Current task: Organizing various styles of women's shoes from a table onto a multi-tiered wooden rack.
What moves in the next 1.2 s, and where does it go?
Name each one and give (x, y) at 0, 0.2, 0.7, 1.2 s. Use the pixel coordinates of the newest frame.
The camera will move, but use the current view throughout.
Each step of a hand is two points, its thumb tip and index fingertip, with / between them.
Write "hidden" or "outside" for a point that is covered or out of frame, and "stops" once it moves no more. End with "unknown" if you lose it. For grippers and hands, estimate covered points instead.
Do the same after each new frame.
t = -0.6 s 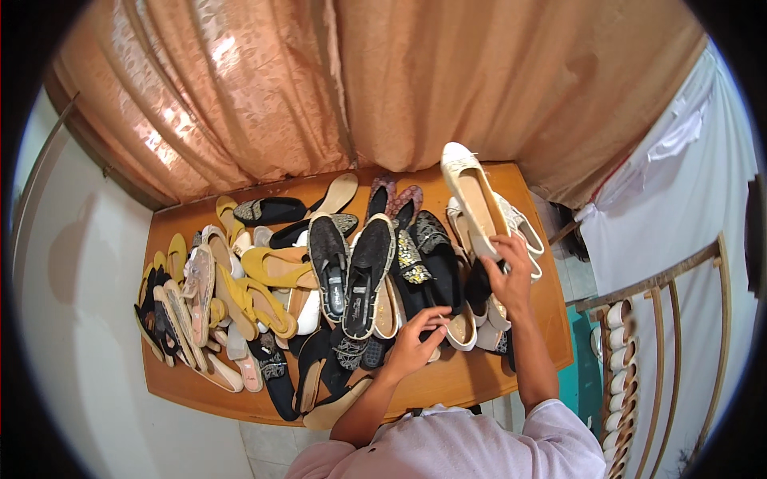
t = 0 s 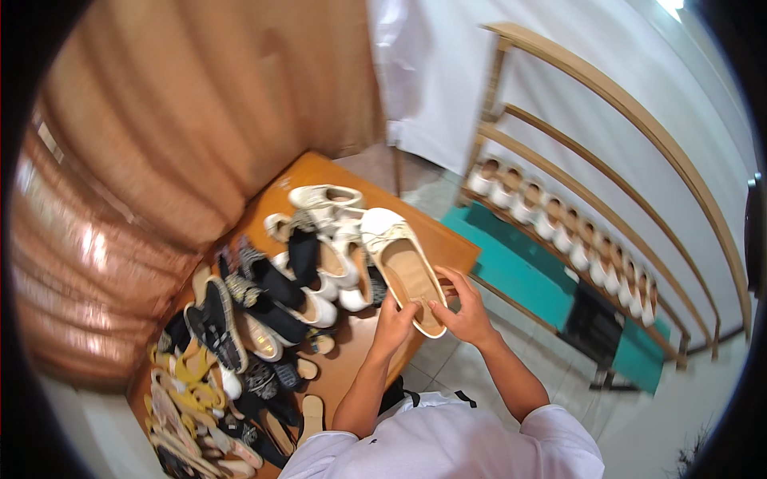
cream ballet flat with bow: (404, 269) (506, 308) (598, 374) (617, 371)
left hand: (417, 303)/(415, 282) (495, 338)/(498, 315) (589, 380)/(589, 374) (615, 365)/(609, 365)
right hand: (436, 303)/(439, 272) (518, 332)/(527, 308) (594, 394)/(607, 381) (616, 386)/(622, 382)

